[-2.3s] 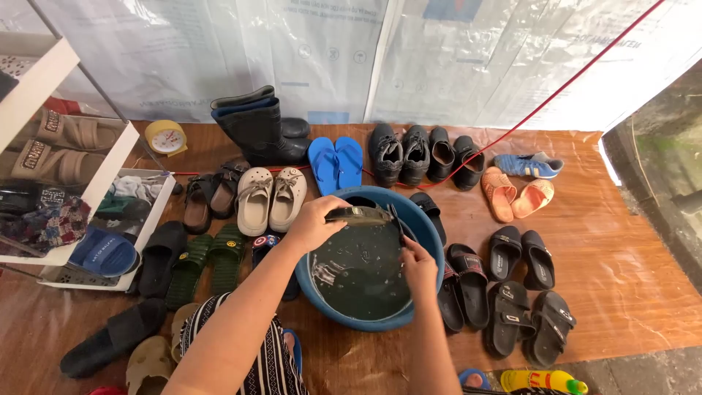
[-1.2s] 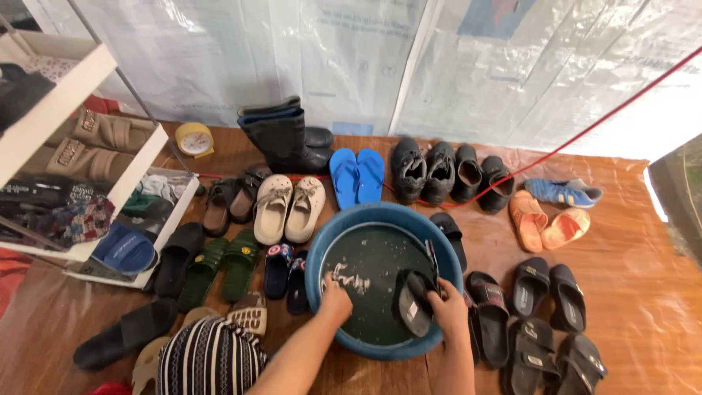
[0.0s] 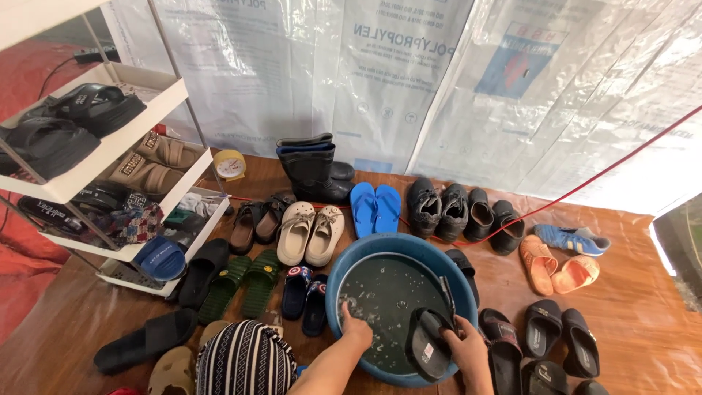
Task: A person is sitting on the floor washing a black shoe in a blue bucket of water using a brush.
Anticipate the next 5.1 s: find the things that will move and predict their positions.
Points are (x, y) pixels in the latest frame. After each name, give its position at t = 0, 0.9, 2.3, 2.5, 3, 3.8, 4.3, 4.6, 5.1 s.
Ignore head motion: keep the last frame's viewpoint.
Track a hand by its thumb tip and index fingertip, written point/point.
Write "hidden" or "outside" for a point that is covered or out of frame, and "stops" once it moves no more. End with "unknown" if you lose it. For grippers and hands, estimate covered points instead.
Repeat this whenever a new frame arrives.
black slide sandal with patterned strap: (429, 342) (404, 325) (381, 242) (387, 240) (385, 239) (381, 243) (378, 244) stops
thin dark scrubbing brush: (450, 305) (434, 287) (416, 320) (379, 331) (394, 329) (406, 324) (413, 312) stops
left hand: (363, 341)/(356, 348) (423, 287)/(407, 309) (399, 262)/(412, 244) (409, 270)/(386, 254) (413, 269)/(388, 268) (405, 270)/(384, 277) (402, 270)/(383, 280) stops
right hand: (443, 329)/(453, 318) (420, 307)/(439, 298) (429, 338)/(423, 324) (400, 350)/(385, 333) (411, 345)/(407, 347) (411, 340)/(414, 336) (424, 334)/(421, 323) stops

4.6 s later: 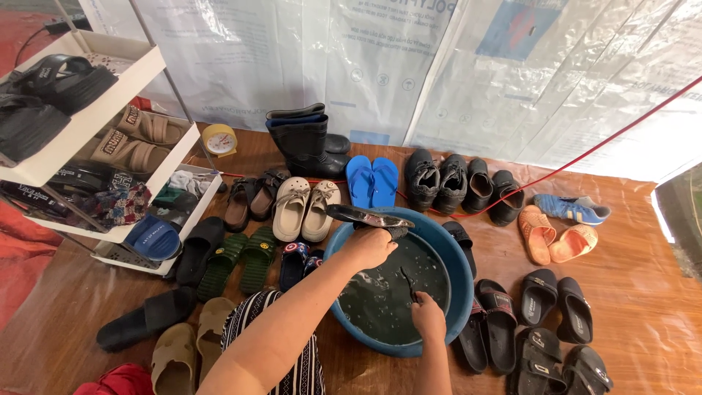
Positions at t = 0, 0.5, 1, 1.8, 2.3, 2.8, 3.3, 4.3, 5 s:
black slide sandal with patterned strap: (370, 218) (366, 216) (367, 222) (373, 235) (374, 235) (375, 230) stops
thin dark scrubbing brush: (409, 284) (413, 284) (419, 272) (401, 257) (404, 255) (420, 254) (408, 294) (403, 254) (406, 255)
left hand: (395, 245)/(377, 255) (393, 240)/(376, 251) (377, 253)/(374, 265) (381, 264)/(383, 272) (390, 263)/(389, 269) (397, 258)/(381, 271) (384, 262)/(377, 267) (386, 263)/(383, 272) (398, 253)/(384, 264)
right hand: (419, 306)/(417, 294) (423, 306)/(421, 294) (427, 294)/(426, 282) (408, 282)/(407, 264) (410, 282)/(409, 265) (423, 284)/(427, 267) (417, 312)/(408, 298) (408, 282)/(408, 265) (409, 281)/(411, 262)

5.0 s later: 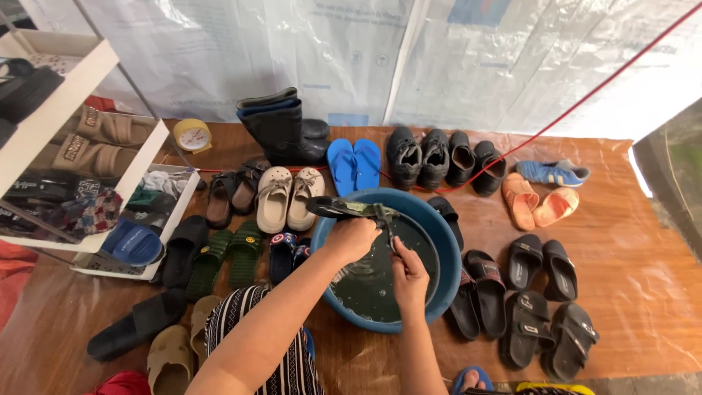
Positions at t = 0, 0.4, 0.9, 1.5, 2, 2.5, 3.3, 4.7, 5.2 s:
black slide sandal with patterned strap: (351, 210) (353, 209) (349, 201) (349, 206) (354, 208) (356, 214) (351, 200) (369, 215) (368, 215)
thin dark scrubbing brush: (389, 233) (405, 225) (389, 265) (401, 230) (401, 224) (400, 224) (392, 228) (390, 234) (401, 228)
left hand: (380, 231)/(368, 244) (383, 228)/(369, 242) (376, 221)/(357, 235) (374, 229)/(362, 239) (375, 229)/(365, 242) (377, 236)/(367, 248) (379, 219)/(365, 229) (353, 176)/(368, 200) (353, 177)/(365, 200)
right hand: (394, 258)/(395, 238) (407, 258)/(412, 240) (406, 288)/(395, 272) (412, 258)/(412, 240) (413, 255)/(413, 237) (407, 256)/(408, 239) (406, 256)/(402, 239) (399, 257)/(398, 239) (409, 255)/(410, 238)

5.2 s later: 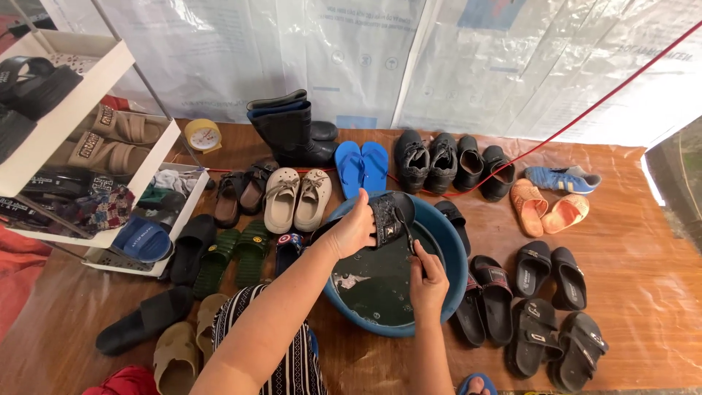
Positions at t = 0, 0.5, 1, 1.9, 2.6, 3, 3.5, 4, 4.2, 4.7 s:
black slide sandal with patterned strap: (376, 218) (361, 215) (378, 217) (375, 205) (370, 207) (366, 207) (372, 210) (376, 212) (373, 205) (379, 212)
thin dark scrubbing brush: (408, 232) (401, 232) (410, 231) (401, 235) (393, 282) (418, 233) (389, 238) (407, 237) (393, 237) (410, 233)
left hand: (362, 179)/(373, 203) (398, 223)/(376, 237) (362, 189)/(385, 204) (353, 171)/(379, 185) (351, 169)/(372, 187) (351, 172)/(360, 196) (355, 173)/(378, 197) (344, 168)/(383, 187) (332, 174)/(370, 189) (336, 173)/(383, 191)
right hand: (416, 259)/(417, 242) (410, 258)/(410, 243) (417, 258)/(419, 242) (409, 260)/(410, 245) (407, 297)/(404, 293) (428, 269)/(426, 248) (398, 261)/(399, 246) (411, 259)/(414, 244) (399, 259)/(402, 245) (414, 259)/(416, 245)

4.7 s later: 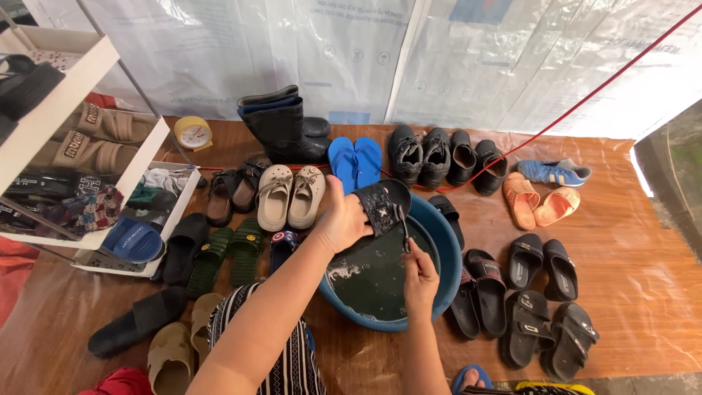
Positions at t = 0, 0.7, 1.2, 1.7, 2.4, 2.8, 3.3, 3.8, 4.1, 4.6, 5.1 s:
black slide sandal with patterned strap: (374, 208) (370, 217) (357, 210) (354, 208) (347, 210) (341, 239) (371, 228) (394, 224) (416, 260) (410, 234) (381, 235)
thin dark scrubbing brush: (405, 229) (396, 231) (414, 228) (395, 238) (425, 245) (378, 232) (403, 216) (428, 231) (400, 214) (248, 224) (343, 222)
left hand: (330, 170)/(377, 187) (376, 202)/(379, 204) (388, 247)/(376, 239) (382, 234)/(367, 240) (390, 226)/(366, 237) (397, 227)/(383, 236) (413, 234)/(415, 239) (410, 236)/(414, 237) (365, 226)/(383, 222) (245, 253)/(242, 257) (334, 242)/(336, 229)
right hand: (410, 255)/(412, 241) (400, 254)/(403, 241) (419, 255)/(421, 242) (413, 261)/(409, 248) (430, 271)/(434, 255) (389, 264)/(410, 240) (417, 245)/(424, 237) (427, 252)/(424, 250) (417, 258)/(414, 260) (422, 251)/(415, 259) (390, 253)/(392, 262)

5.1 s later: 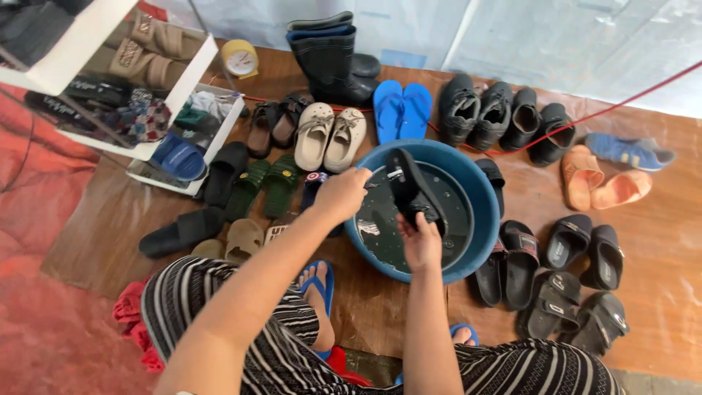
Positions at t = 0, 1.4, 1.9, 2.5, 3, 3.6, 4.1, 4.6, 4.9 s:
black slide sandal with patterned strap: (414, 192) (415, 203) (464, 224) (438, 205) (423, 201) (421, 202) (422, 201) (424, 204) (428, 201)
thin dark scrubbing brush: (376, 172) (395, 203) (357, 211) (385, 173) (379, 173) (384, 168) (437, 233) (422, 222) (403, 203)
left hand: (364, 192)/(368, 179) (377, 213)/(383, 202) (368, 225)/(366, 226) (369, 189)/(370, 180) (367, 194)/(373, 186) (360, 189)/(365, 179) (404, 240)/(416, 231) (401, 233)/(413, 224) (384, 216)/(391, 203)
right hand: (419, 212)/(420, 222) (416, 224)/(416, 227) (458, 232)/(456, 242) (431, 222)/(428, 222) (418, 220)/(417, 219) (414, 219)/(413, 220) (416, 227)/(414, 231) (418, 224)/(417, 222) (425, 221)/(422, 220)

